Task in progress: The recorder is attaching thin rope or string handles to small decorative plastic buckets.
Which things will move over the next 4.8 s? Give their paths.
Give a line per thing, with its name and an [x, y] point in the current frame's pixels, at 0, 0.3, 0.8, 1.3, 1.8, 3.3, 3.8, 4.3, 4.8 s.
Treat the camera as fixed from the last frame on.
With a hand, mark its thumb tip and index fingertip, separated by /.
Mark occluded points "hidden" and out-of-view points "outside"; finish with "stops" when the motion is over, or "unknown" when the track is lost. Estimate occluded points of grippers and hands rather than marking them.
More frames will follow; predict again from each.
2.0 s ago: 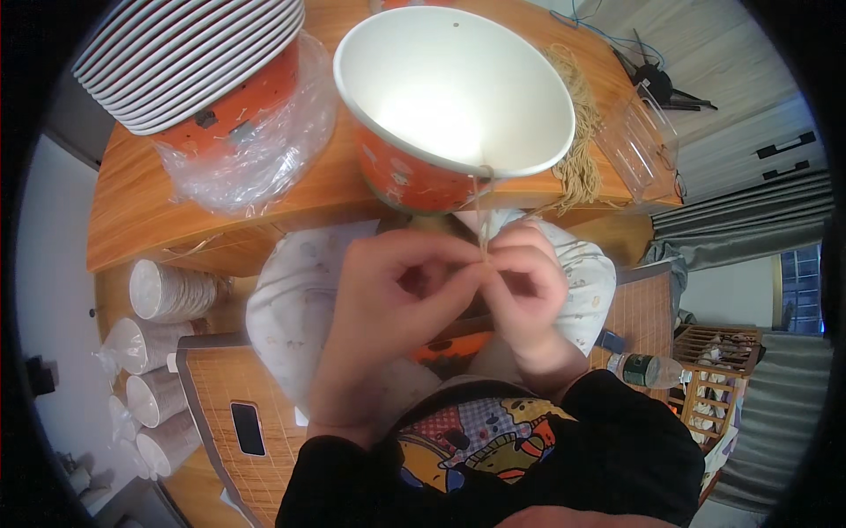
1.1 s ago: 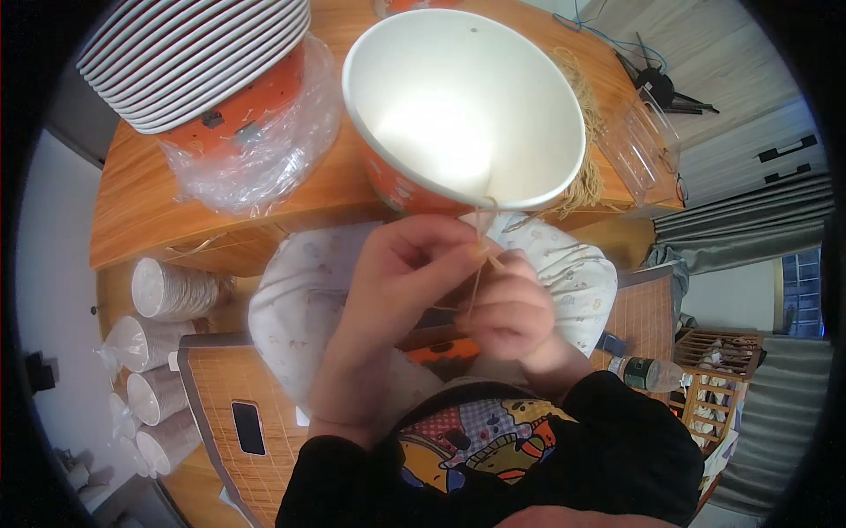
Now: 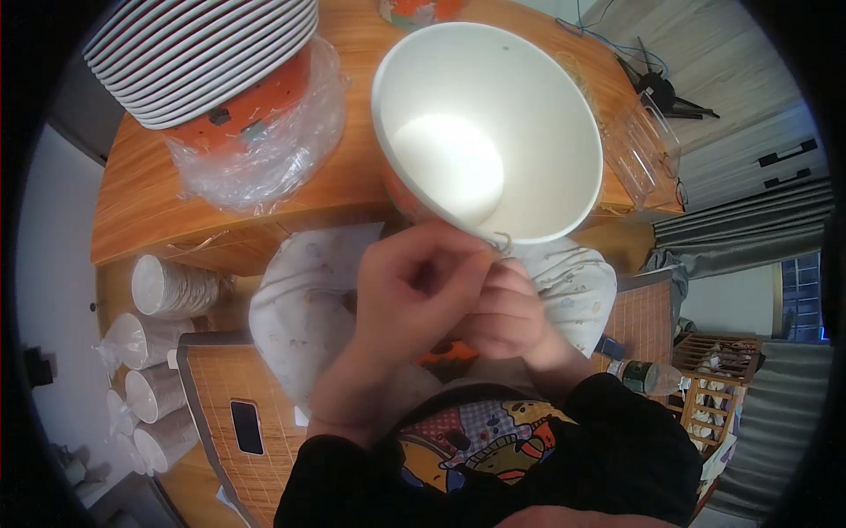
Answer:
orange and white paper bucket: [481, 136] [482, 139] [483, 142] [485, 150] [486, 155] [485, 160] [502, 164] [495, 176] [483, 117]
piece of tan twine: [501, 251] [507, 254] [501, 255] [497, 261] [493, 266] [485, 275] [590, 326] [564, 173] [550, 126]
left hand: [480, 259]/[481, 251] [483, 266]/[482, 254] [479, 273]/[477, 253] [480, 281]/[470, 264] [471, 292]/[465, 273] [462, 280]/[439, 257] [466, 284]/[477, 276] [438, 266]/[447, 239] [355, 215]/[279, 163]
right hand: [460, 328]/[454, 321] [458, 328]/[453, 321] [460, 328]/[457, 320] [443, 350]/[438, 338] [447, 337]/[443, 328] [446, 330]/[440, 318] [679, 388]/[661, 383] [598, 114]/[595, 130] [615, 162]/[603, 180]

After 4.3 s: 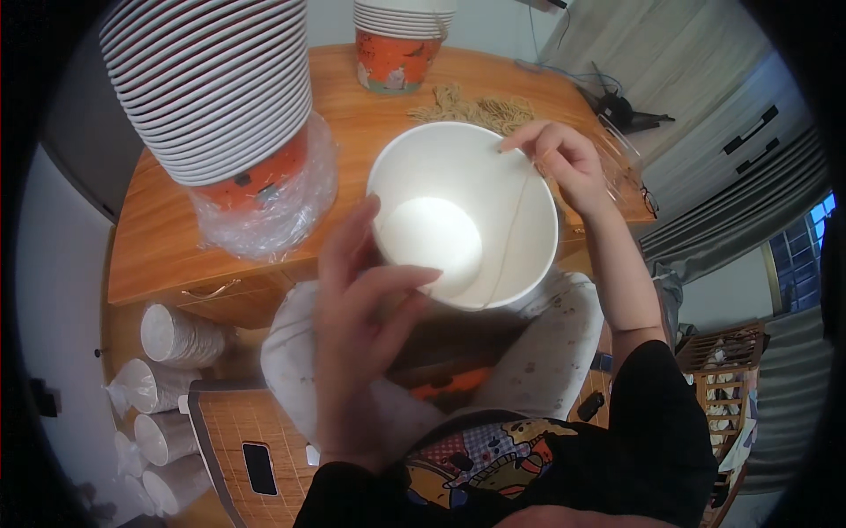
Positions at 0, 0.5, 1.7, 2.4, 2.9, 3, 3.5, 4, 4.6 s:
orange and white paper bucket: [461, 216] [445, 170] [419, 191] stops
piece of tan twine: [520, 205] [499, 169] [493, 226] [519, 202] [516, 191] [518, 192] [516, 188] stops
left hand: [421, 293]/[424, 268] [352, 257]/[292, 218] [425, 309]/[370, 252] [444, 325]/[491, 309] [496, 314]/[494, 326] [500, 312]/[506, 316] [500, 325]/[497, 324] [455, 304]/[457, 309] [445, 296]/[446, 302]
right hand: [541, 149]/[541, 163] [557, 187]/[550, 203] [534, 309]/[510, 272] [558, 255]/[540, 238] [541, 263]/[570, 212] [526, 303]/[537, 242] [507, 319]/[515, 258] [488, 265]/[488, 223] [479, 276]/[469, 231]

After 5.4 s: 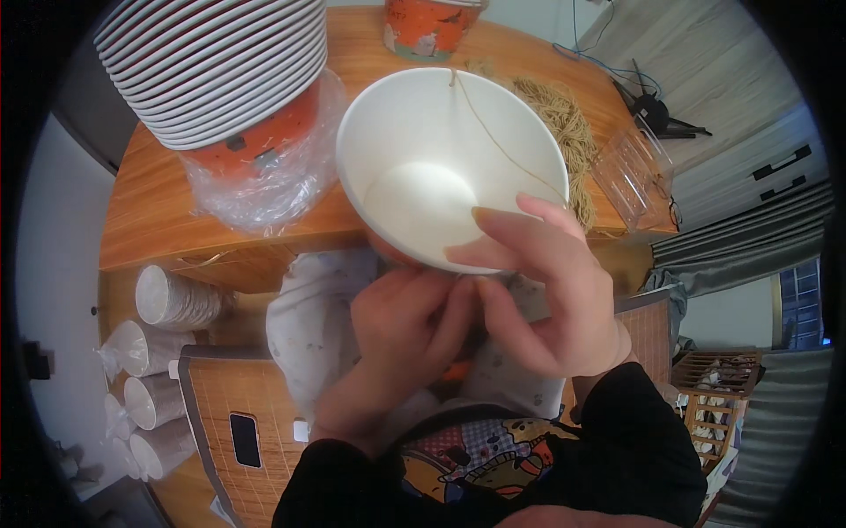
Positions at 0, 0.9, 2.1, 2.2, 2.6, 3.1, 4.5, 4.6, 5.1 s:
orange and white paper bucket: [449, 173] [449, 166] [448, 157] [448, 158] [447, 156] [448, 156] [441, 158] [441, 160] [448, 161]
piece of tan twine: [553, 189] [544, 167] [544, 166] [543, 166] [541, 166] [540, 237] [513, 172] [516, 180] [519, 187]
left hand: [472, 282]/[466, 275] [465, 302]/[477, 283] [470, 279]/[463, 261] [469, 279]/[460, 259] [470, 281]/[452, 242] [501, 289]/[496, 256] [463, 264]/[455, 256] [464, 265]/[455, 258] [456, 271]/[444, 268]
right hand: [494, 279]/[473, 217] [499, 345]/[502, 341] [479, 284]/[509, 279] [478, 286]/[509, 281] [486, 285]/[504, 281] [508, 284]/[531, 273] [483, 271]/[535, 292] [481, 274]/[534, 296] [470, 273]/[526, 300]

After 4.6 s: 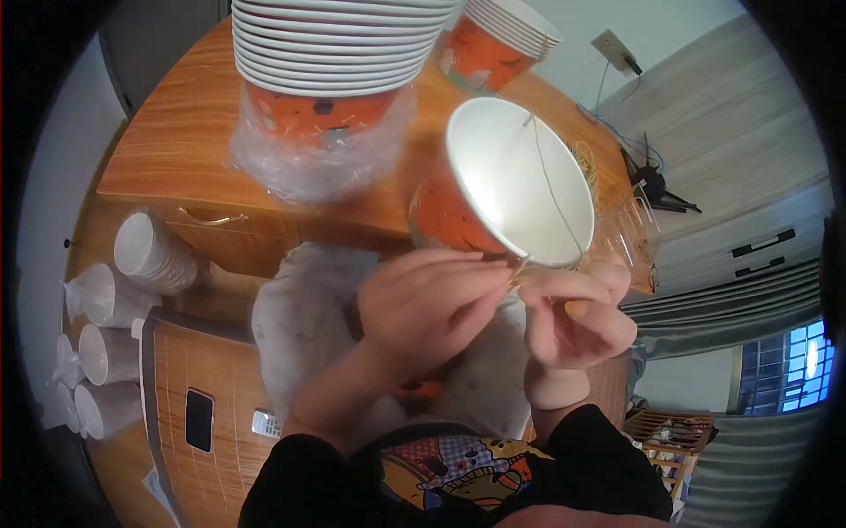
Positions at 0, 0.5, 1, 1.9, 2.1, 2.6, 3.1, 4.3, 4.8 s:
left hand: [497, 280]/[499, 270] [490, 283]/[490, 277] [490, 287]/[494, 281] [485, 294]/[500, 278] [486, 295]/[498, 280] [484, 295]/[491, 281] [485, 300]/[493, 290] [490, 288]/[491, 271] [493, 290]/[495, 274]
right hand: [517, 289]/[562, 311] [506, 287]/[548, 317] [496, 294]/[539, 323] [505, 296]/[558, 323] [504, 294]/[557, 325] [500, 296]/[541, 337] [506, 297]/[545, 334] [515, 295]/[562, 294] [503, 286]/[541, 284]

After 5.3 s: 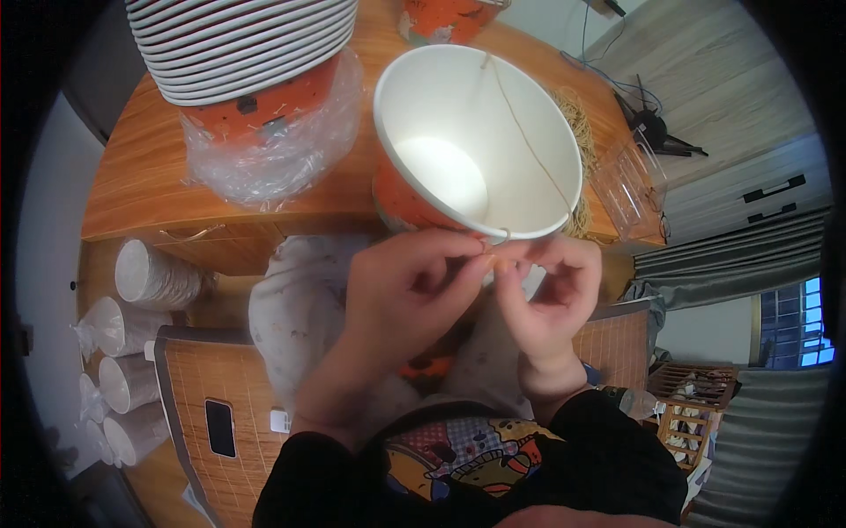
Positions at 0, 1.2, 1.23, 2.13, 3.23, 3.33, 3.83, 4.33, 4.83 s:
left hand: [478, 265]/[473, 246] [488, 285]/[487, 287] [487, 284]/[487, 286] [480, 269]/[485, 252] [485, 276]/[484, 267] [484, 276]/[483, 265] [488, 279]/[484, 280] [492, 271]/[493, 270] [491, 264]/[498, 254]
right hand: [495, 263]/[536, 256] [508, 263]/[539, 249] [508, 266]/[537, 251] [495, 273]/[498, 264] [497, 259]/[495, 249] [492, 259]/[494, 248] [494, 253]/[497, 245] [498, 269]/[506, 244] [501, 276]/[512, 267]

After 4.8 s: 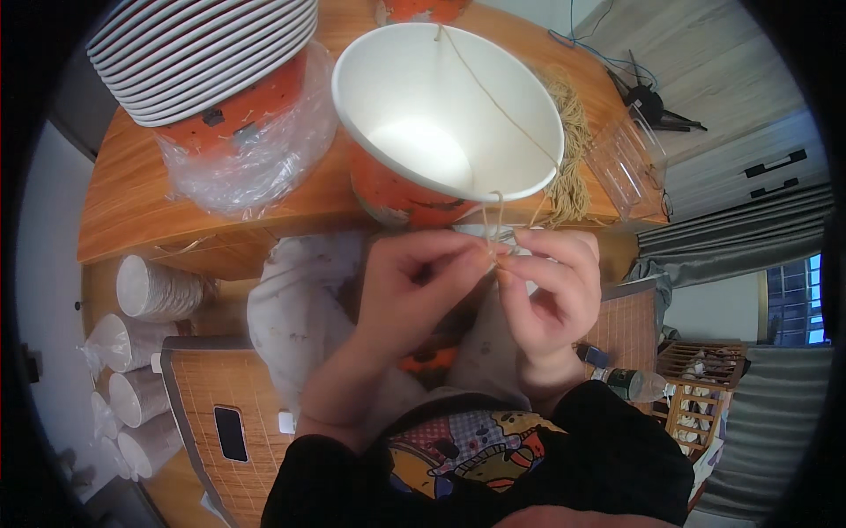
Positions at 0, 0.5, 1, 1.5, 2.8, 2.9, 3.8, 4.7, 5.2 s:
orange and white paper bucket: [444, 124] [445, 124] [446, 125] [446, 125] [452, 130] [453, 132] [468, 139] [489, 148] [481, 169]
piece of tan twine: [546, 153] [545, 162] [546, 163] [544, 167] [529, 195] [530, 199] [543, 195] [542, 209] [526, 211]
left hand: [483, 257]/[491, 245] [479, 250]/[478, 248] [475, 249]/[477, 249] [491, 265]/[498, 248] [497, 277]/[501, 269] [493, 276]/[499, 264] [480, 275]/[489, 257] [473, 268]/[459, 256] [493, 281]/[467, 243]
right hand: [495, 269]/[504, 259] [492, 264]/[502, 254] [493, 262]/[502, 252] [500, 261]/[518, 250] [501, 292]/[504, 286] [502, 296]/[504, 293] [480, 277]/[489, 264] [476, 293]/[480, 282] [481, 305]/[487, 298]

